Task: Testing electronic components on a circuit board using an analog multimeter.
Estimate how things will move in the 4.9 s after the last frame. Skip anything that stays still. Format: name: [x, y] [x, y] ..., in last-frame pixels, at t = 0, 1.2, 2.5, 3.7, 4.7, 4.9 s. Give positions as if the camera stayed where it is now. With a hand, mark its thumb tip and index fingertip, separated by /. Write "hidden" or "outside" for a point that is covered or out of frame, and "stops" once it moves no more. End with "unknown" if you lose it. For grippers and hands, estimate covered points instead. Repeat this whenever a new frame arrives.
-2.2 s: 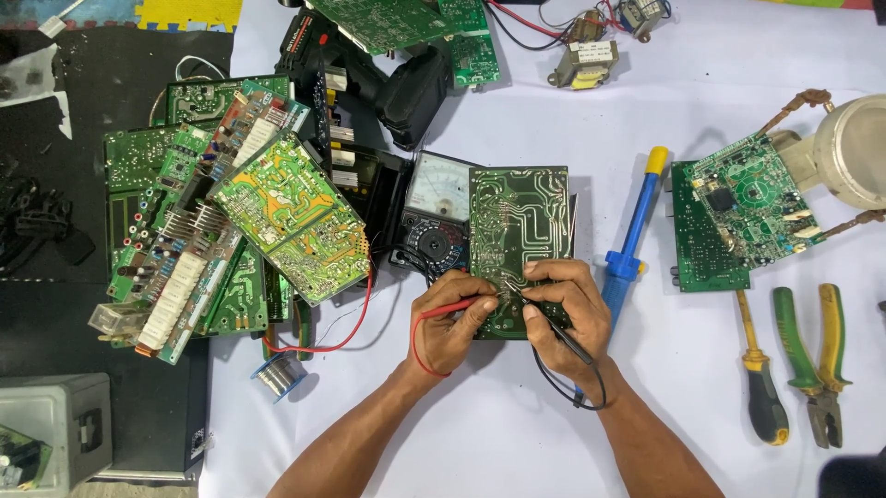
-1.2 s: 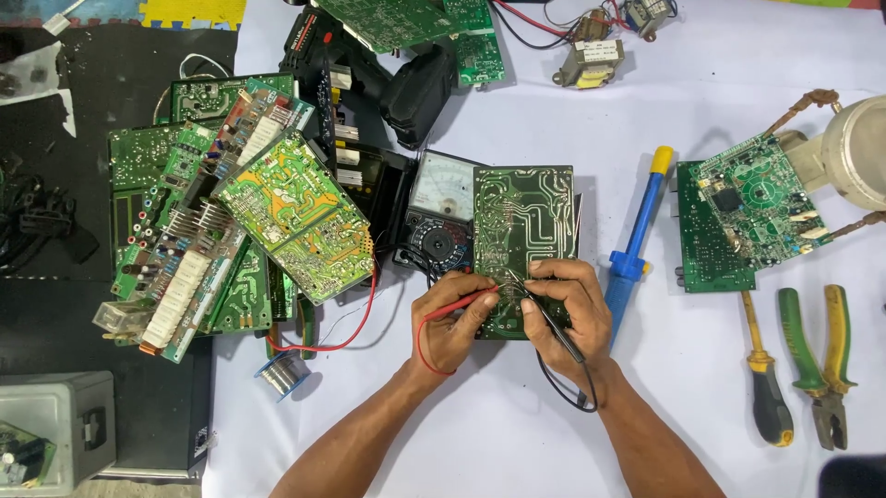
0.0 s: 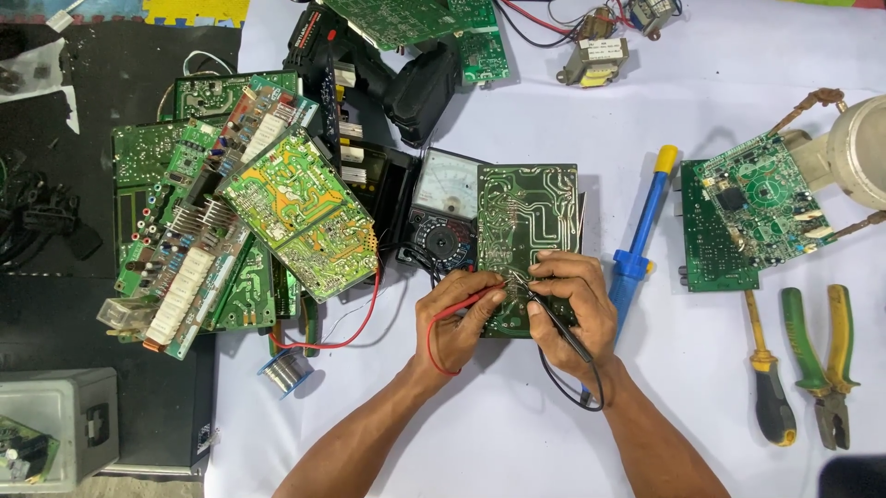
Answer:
red multimeter probe: [464, 303] [459, 303] [478, 474] [485, 470] [491, 470] [493, 467]
black multimeter probe: [555, 321] [557, 320] [513, 383] [503, 385] stops
dark green circuit board with pale traces: [527, 250] [527, 249] [495, 256] stops
left hand: [504, 292]/[501, 280] [500, 293]/[502, 283] outside outside outside outside
right hand: [530, 300]/[531, 290] [532, 297]/[533, 289] [482, 366]/[455, 368] [467, 367]/[449, 375] stops

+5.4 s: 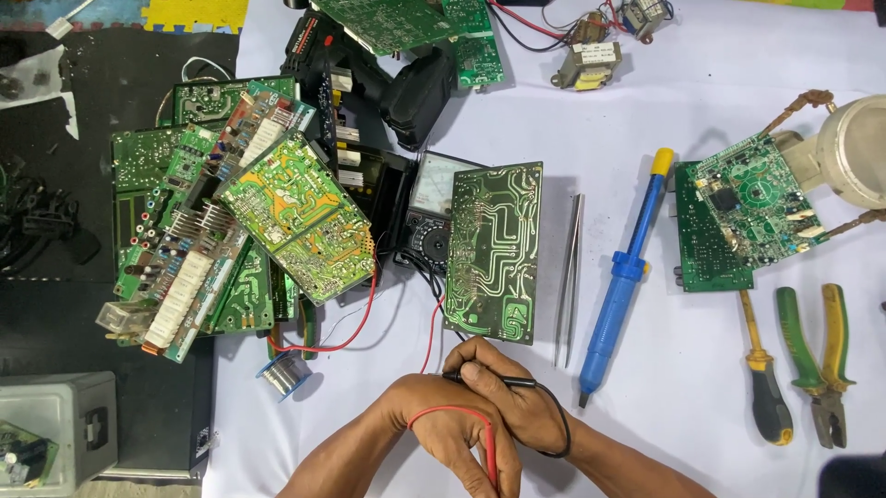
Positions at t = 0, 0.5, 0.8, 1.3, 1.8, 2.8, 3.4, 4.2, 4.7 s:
red multimeter probe: [490, 463] [481, 427] [477, 396] [478, 379] [489, 435] [490, 450] [492, 452] [490, 454] [488, 461]
left hand: outside [476, 466]/[470, 465] [463, 413]/[462, 416] [465, 361]/[468, 373] [482, 468]/[473, 468] [492, 489]/[483, 488] [491, 490]/[485, 497] [492, 493]/[494, 497] [491, 496]/[466, 488]

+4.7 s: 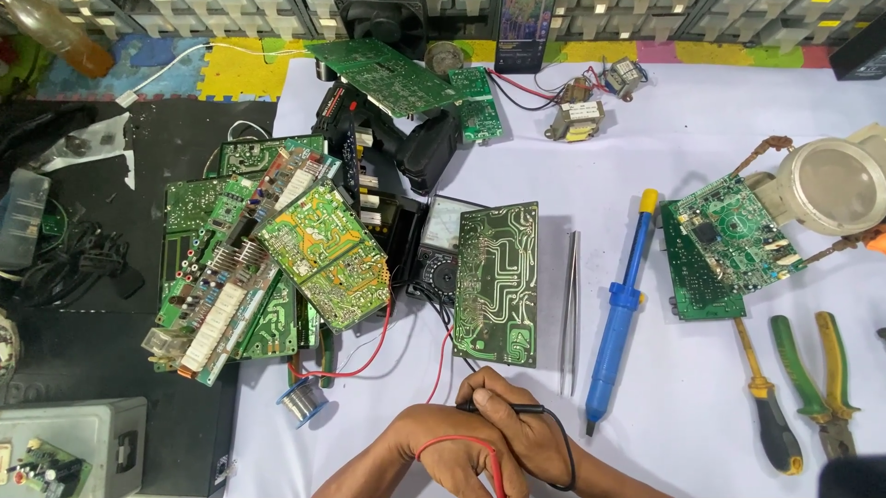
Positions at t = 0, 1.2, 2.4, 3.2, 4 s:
red multimeter probe: [497, 476] [450, 317] [460, 306] stops
black multimeter probe: [509, 408] [568, 346] [548, 331] stops
dark green circuit board with pale traces: [497, 282] [525, 280] stops
left hand: outside [477, 305]/[473, 292] [489, 294]/[486, 284] [494, 297]/[492, 286] [495, 299]/[493, 287]
right hand: [478, 389]/[460, 408] [543, 317]/[552, 313] [522, 311]/[528, 312] stops

